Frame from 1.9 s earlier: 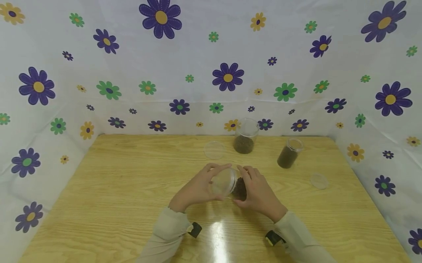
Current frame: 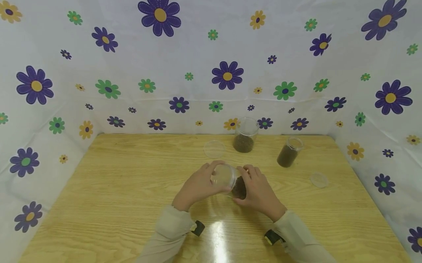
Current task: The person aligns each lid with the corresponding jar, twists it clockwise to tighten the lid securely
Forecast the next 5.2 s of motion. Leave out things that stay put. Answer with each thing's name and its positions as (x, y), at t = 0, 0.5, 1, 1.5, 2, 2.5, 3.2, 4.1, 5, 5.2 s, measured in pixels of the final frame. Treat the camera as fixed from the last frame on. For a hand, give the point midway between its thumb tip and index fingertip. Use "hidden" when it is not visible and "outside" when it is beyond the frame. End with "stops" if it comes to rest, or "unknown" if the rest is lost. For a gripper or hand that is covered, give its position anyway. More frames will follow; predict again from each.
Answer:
large clear jar of dark beans: (235, 186) (235, 185) (235, 185) (235, 185) (235, 183) (235, 181) (216, 179) (167, 157) (162, 147) (162, 146)
large clear plastic lid: (223, 178) (222, 179) (222, 179) (224, 177) (225, 176) (230, 172) (215, 170) (164, 145) (160, 135) (160, 135)
left hand: (221, 172) (220, 174) (222, 174) (221, 170) (220, 165) (215, 172) (203, 174) (158, 151) (150, 146) (149, 150)
right hand: (227, 181) (227, 180) (227, 180) (227, 180) (227, 180) (227, 178) (209, 175) (165, 150) (167, 142) (175, 144)

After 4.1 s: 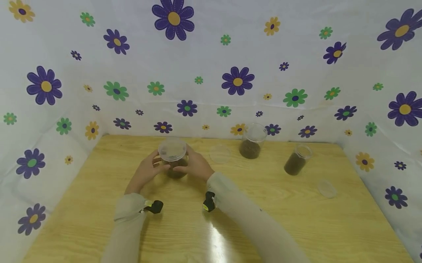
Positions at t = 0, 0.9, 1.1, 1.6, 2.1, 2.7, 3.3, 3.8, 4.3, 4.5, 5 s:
large clear jar of dark beans: (175, 161) (169, 150) stops
large clear plastic lid: (172, 149) (167, 139) stops
medium clear jar of dark beans: (252, 142) (252, 142) (252, 142) (252, 142) (252, 142) (252, 142) (252, 145) (248, 157) (243, 173) (241, 180) (232, 190)
left hand: (164, 154) (156, 149) (155, 153) (181, 158) (214, 153) (230, 141) (238, 137) (234, 150) (228, 166) (226, 173) (217, 184)
right hand: (172, 154) (174, 145) (181, 148) (220, 166) (247, 172) (252, 141) (248, 139) (246, 151) (242, 166) (239, 173) (230, 183)

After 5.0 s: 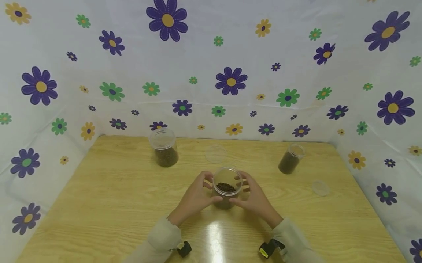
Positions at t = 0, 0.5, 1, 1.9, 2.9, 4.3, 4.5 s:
medium clear jar of dark beans: (226, 188) (217, 195) (216, 195) (216, 194) (213, 196) (209, 188) (213, 189)
medium clear plastic lid: (216, 153) (216, 153) (216, 153) (213, 154) (238, 165) (248, 176) (247, 175)
left hand: (212, 183) (205, 189) (209, 189) (211, 189) (208, 190) (202, 185) (205, 186)
right hand: (225, 181) (216, 186) (222, 164) (201, 156) (225, 163) (239, 170) (238, 169)

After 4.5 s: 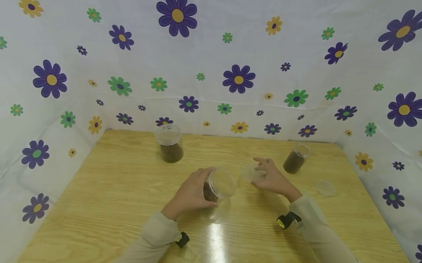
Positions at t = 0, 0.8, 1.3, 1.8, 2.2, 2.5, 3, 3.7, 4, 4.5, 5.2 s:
medium clear jar of dark beans: (218, 186) (223, 187) (225, 188) (225, 189) stops
medium clear plastic lid: (253, 174) (248, 169) (236, 180) (238, 184) (237, 186) stops
left hand: (209, 183) (213, 184) (217, 184) (217, 185) (218, 187) (217, 186) (217, 185) (219, 186) stops
right hand: (243, 167) (239, 165) (231, 176) (228, 180) (229, 182) (229, 182) (229, 183) (230, 185) (230, 185) (229, 183) (229, 182)

